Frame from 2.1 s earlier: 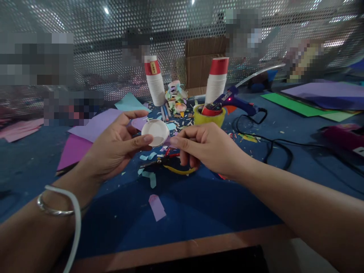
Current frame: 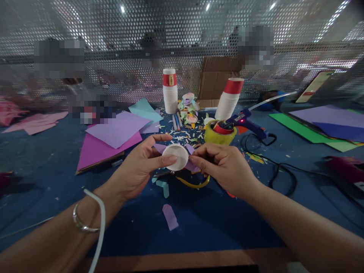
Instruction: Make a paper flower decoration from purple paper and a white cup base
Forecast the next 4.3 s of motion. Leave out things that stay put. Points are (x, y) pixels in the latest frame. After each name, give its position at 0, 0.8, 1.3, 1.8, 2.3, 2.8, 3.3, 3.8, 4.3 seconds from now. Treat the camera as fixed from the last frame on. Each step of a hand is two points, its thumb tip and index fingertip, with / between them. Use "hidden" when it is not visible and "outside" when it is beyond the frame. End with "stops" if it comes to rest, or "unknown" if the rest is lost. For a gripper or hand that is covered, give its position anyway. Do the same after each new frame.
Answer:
white cup base with purple petals: (175, 157) (171, 151) (175, 155) (173, 153) (176, 156) stops
blue hot glue gun: (246, 124) (244, 120) (242, 122) (245, 108) (222, 121) (219, 122) stops
left hand: (180, 157)/(172, 138) (179, 153)/(173, 150) (182, 160)/(177, 156) (180, 159)/(174, 155) (180, 163)/(175, 160) stops
right hand: (189, 158)/(191, 165) (243, 125)/(245, 122) (238, 129)/(248, 118) (239, 123)/(252, 110) (222, 135)/(232, 122) (220, 136)/(227, 123) (221, 137)/(228, 124) stops

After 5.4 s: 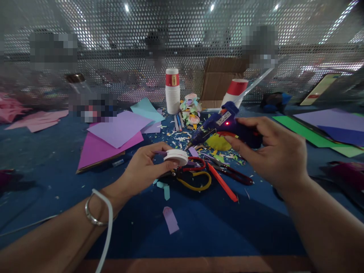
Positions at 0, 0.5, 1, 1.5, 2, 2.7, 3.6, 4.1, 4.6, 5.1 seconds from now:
white cup base with purple petals: (176, 157) (178, 161) (177, 161) (177, 161) (176, 160) (172, 152) (158, 142) (149, 139) (150, 141) (160, 150)
blue hot glue gun: (224, 123) (221, 126) (221, 126) (220, 126) (221, 126) (246, 111) (238, 128) (249, 126) stops
small light blue paper petal: hidden hidden hidden hidden hidden hidden (155, 170) (162, 163) (171, 156) (180, 149)
left hand: (180, 162)/(179, 160) (181, 167)/(176, 165) (179, 164)/(177, 162) (179, 164)/(177, 163) (178, 163)/(176, 160) (173, 154)/(171, 151) (156, 140)/(149, 149) (146, 138)/(143, 142) (149, 140)/(149, 137) (165, 157)/(160, 151)
right hand: (227, 137)/(235, 124) (223, 140)/(231, 126) (225, 139)/(233, 127) (226, 138)/(233, 126) (226, 138)/(233, 126) (246, 122)/(257, 111) (223, 133)/(222, 131) (161, 166)/(160, 165) (161, 168)/(158, 169) (180, 146)/(185, 145)

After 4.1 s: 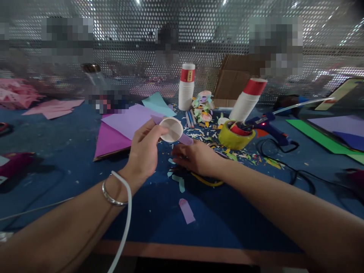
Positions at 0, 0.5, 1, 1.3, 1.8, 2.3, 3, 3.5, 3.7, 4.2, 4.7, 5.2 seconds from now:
white cup base with purple petals: (171, 130) (173, 132) (184, 140) (192, 150) (193, 151) (194, 151) (195, 150) (179, 132) (179, 133) (178, 133) (181, 136) (189, 152)
small light blue paper petal: (183, 155) (193, 148) (204, 141) (216, 141) (213, 146) (212, 144) (213, 139) (193, 121) (192, 122) (192, 124) (195, 127) (207, 149)
small light blue paper petal: (180, 161) (180, 161) (180, 161) (180, 161) (180, 161) (180, 161) (180, 161) (180, 161) (180, 161) (194, 154) (214, 145) (221, 138)
left hand: (168, 128)/(165, 133) (171, 131)/(172, 128) (188, 148)/(184, 142) (198, 157)/(192, 150) (195, 158)/(192, 151) (197, 158)/(193, 152) (197, 156)/(193, 152) (182, 134)/(177, 129) (182, 135)/(178, 129) (182, 134)/(177, 130) (182, 135)/(176, 130) (192, 155)/(189, 147)
right hand: (175, 159)/(174, 158) (174, 161)/(172, 161) (199, 140)/(203, 139) (211, 140)/(217, 136) (207, 145)/(213, 141) (206, 146)/(210, 144) (205, 147)/(209, 141) (192, 152)/(191, 151) (183, 162)/(180, 161) (185, 163)/(182, 162) (211, 147)/(215, 145) (214, 148)/(221, 136)

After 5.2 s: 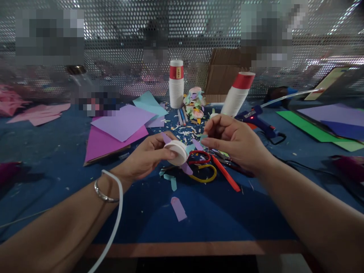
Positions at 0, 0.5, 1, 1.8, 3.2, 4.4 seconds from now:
white cup base with purple petals: (176, 152) (182, 165) (181, 164) (178, 170) (185, 164) (184, 147)
small light blue paper petal: (190, 149) hidden hidden (192, 180) (200, 158) (189, 134)
small light blue paper petal: (204, 137) (201, 156) (203, 150) (196, 172) (191, 149) (178, 133)
left hand: (179, 155)/(176, 147) (188, 171)/(185, 164) (178, 168)/(182, 158) (176, 172)/(183, 151) (186, 168)/(181, 147) (186, 149)/(175, 137)
right hand: (200, 147)/(207, 134) (199, 157)/(202, 154) (199, 157)/(203, 149) (194, 174)/(199, 170) (197, 142)/(200, 141) (198, 146)/(192, 138)

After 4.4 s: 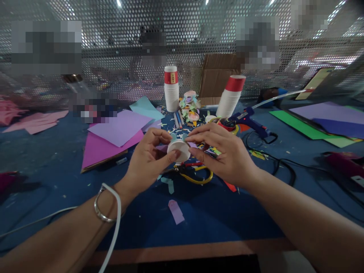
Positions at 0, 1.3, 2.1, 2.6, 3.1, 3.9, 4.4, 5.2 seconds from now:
white cup base with purple petals: (179, 151) (176, 148) (177, 155) (180, 153) (192, 173) (201, 199) (208, 207) (210, 206)
red pen: (229, 184) (229, 184) (229, 184) (229, 184) (229, 184) (223, 177) (229, 184) (242, 200)
small light blue paper petal: (184, 137) (176, 134) (173, 142) (165, 149) hidden hidden hidden hidden
small light blue paper petal: (173, 137) (166, 138) (164, 149) hidden hidden hidden hidden hidden
left hand: (181, 153)/(170, 141) (180, 148)/(162, 133) (181, 153)/(168, 135) (183, 152)/(167, 138) (197, 175)/(183, 154) (201, 215)/(200, 189) (218, 226)/(209, 201) (218, 227)/(213, 176)
right hand: (192, 149)/(186, 142) (192, 142)/(192, 143) (191, 145)/(191, 143) (184, 160)/(184, 147) (209, 163)/(208, 158) (234, 179)/(221, 180) unknown

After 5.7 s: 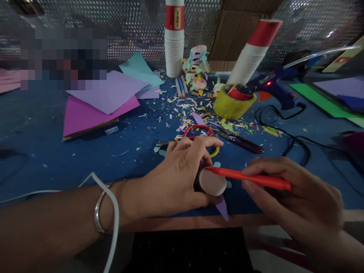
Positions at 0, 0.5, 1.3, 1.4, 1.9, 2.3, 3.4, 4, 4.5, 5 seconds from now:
red pen: (249, 177) (257, 185) (251, 191) (251, 191) (259, 197) (265, 196) (262, 188) (250, 190) (248, 189) (257, 192)
left hand: (222, 201)/(222, 146) (222, 203)/(223, 148) (221, 202)/(223, 149) (221, 201)/(223, 148) (224, 201)/(223, 150) (220, 199)/(222, 150) (218, 201)/(223, 152) stops
right hand: (246, 178)/(243, 176) (249, 183)/(244, 180) (247, 188)/(238, 185) (247, 190)/(238, 185) (257, 196)/(247, 193) (262, 191)/(254, 191) (257, 186)/(248, 183) (246, 189)/(234, 184) (243, 191)/(230, 184) (250, 191)/(238, 184)

